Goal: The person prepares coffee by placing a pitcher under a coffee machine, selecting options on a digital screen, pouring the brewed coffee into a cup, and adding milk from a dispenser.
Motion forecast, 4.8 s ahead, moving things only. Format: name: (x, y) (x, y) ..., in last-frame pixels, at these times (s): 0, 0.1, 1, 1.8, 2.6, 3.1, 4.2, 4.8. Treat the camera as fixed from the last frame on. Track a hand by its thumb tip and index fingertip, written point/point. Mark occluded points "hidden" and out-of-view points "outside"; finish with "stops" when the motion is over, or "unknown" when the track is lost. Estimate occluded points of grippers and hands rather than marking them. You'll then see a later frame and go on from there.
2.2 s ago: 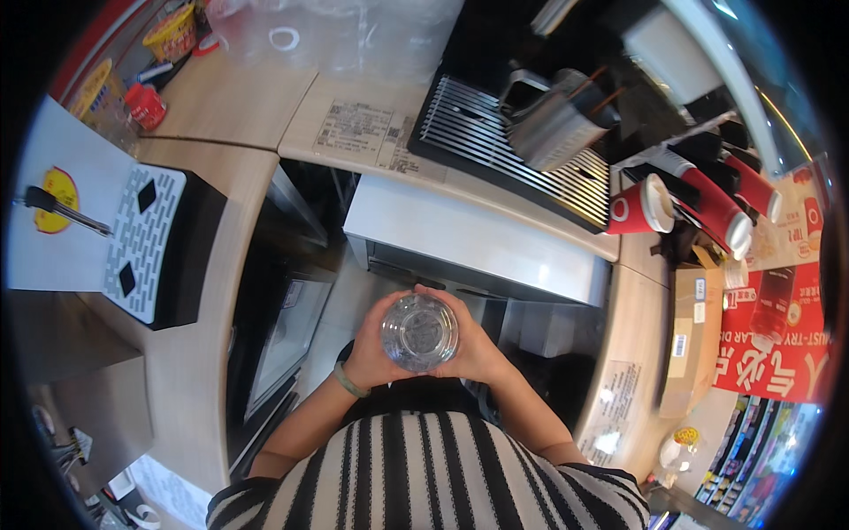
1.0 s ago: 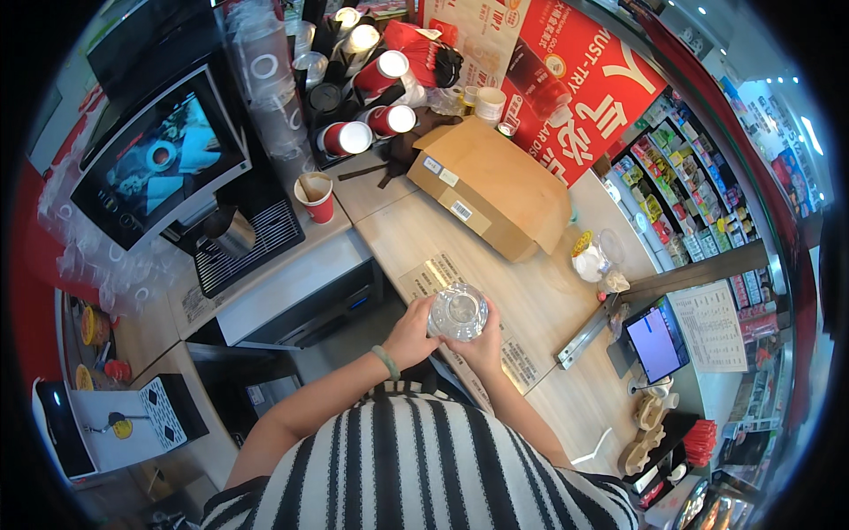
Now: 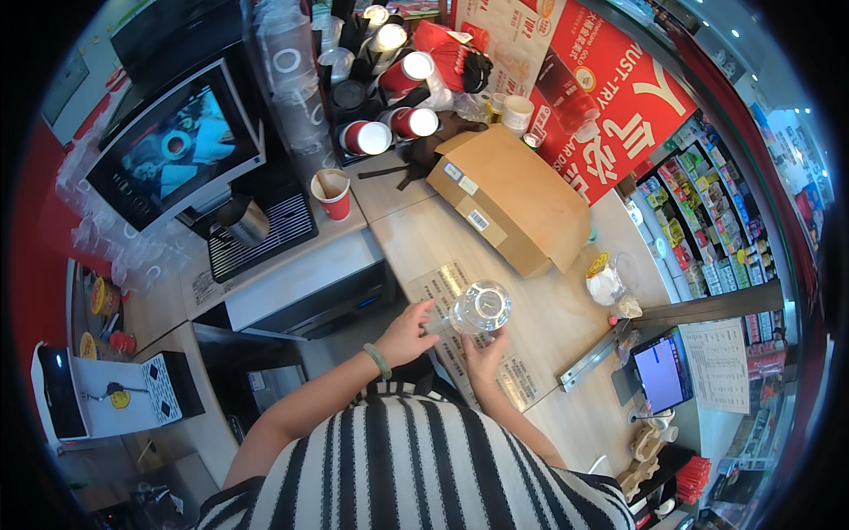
left hand: (435, 337)/(434, 303) (411, 338)/(410, 312) (284, 370)/(295, 384) (281, 358)/(285, 367) (285, 365)/(287, 368) (294, 372)/(295, 374) (333, 383)/(334, 384) (318, 381)/(328, 391)
right hand: (463, 336)/(497, 320) (459, 343)/(487, 331) (350, 348)/(363, 349) (420, 358)/(423, 353) (435, 366)/(439, 365) (438, 361)/(440, 361) (433, 363)/(435, 360) (432, 360)/(434, 357)

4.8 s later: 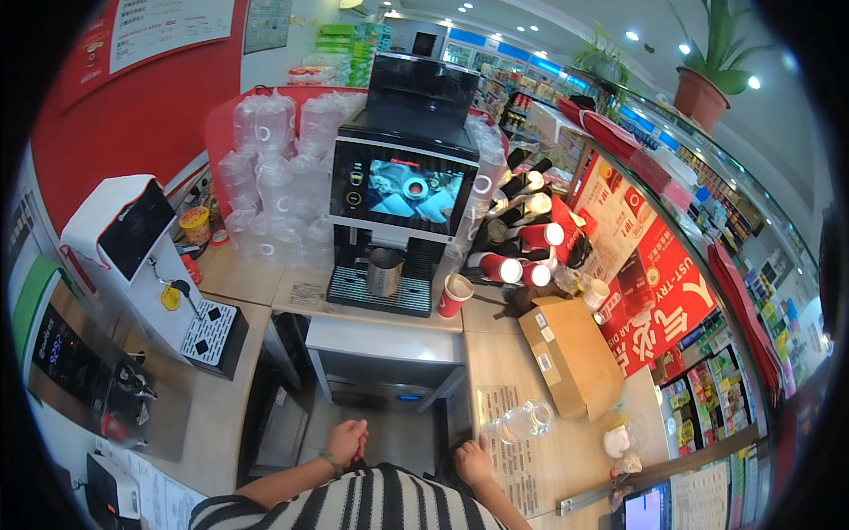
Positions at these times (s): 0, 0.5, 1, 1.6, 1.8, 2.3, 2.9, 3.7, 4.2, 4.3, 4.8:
left hand: (364, 422)/(366, 435) (367, 412)/(368, 426) (357, 406)/(360, 419) (357, 415)/(360, 417) (355, 425)/(360, 422) (352, 423)/(357, 427) (361, 416)/(364, 422) (378, 436)/(379, 437) (387, 435)/(387, 435) (389, 429)/(389, 429) (363, 413)/(357, 409)

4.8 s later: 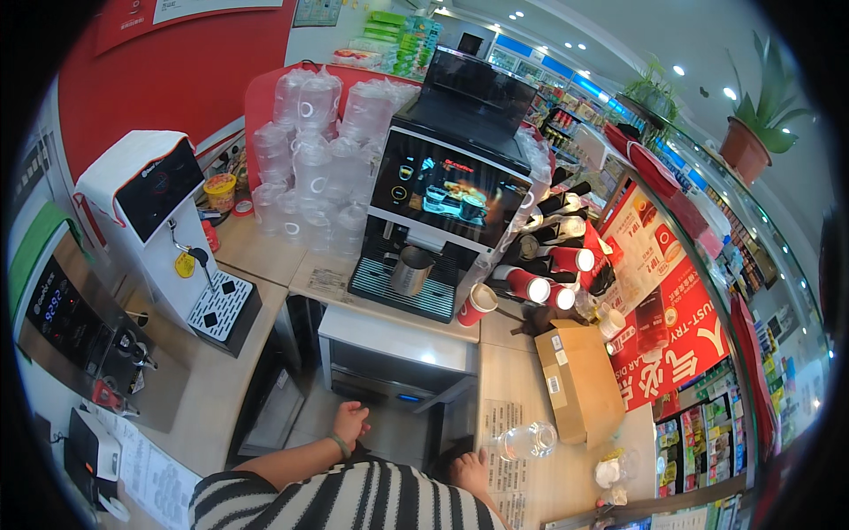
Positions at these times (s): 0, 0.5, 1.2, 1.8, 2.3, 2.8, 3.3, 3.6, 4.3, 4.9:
left hand: (366, 410)/(359, 405) (365, 399)/(361, 392) (419, 217)/(411, 168) (387, 336)/(380, 316) (369, 396)/(366, 397) (334, 392)/(329, 394) (299, 411)/(296, 415) (303, 419)/(297, 418) (304, 415)/(296, 422) (300, 423)/(298, 427)

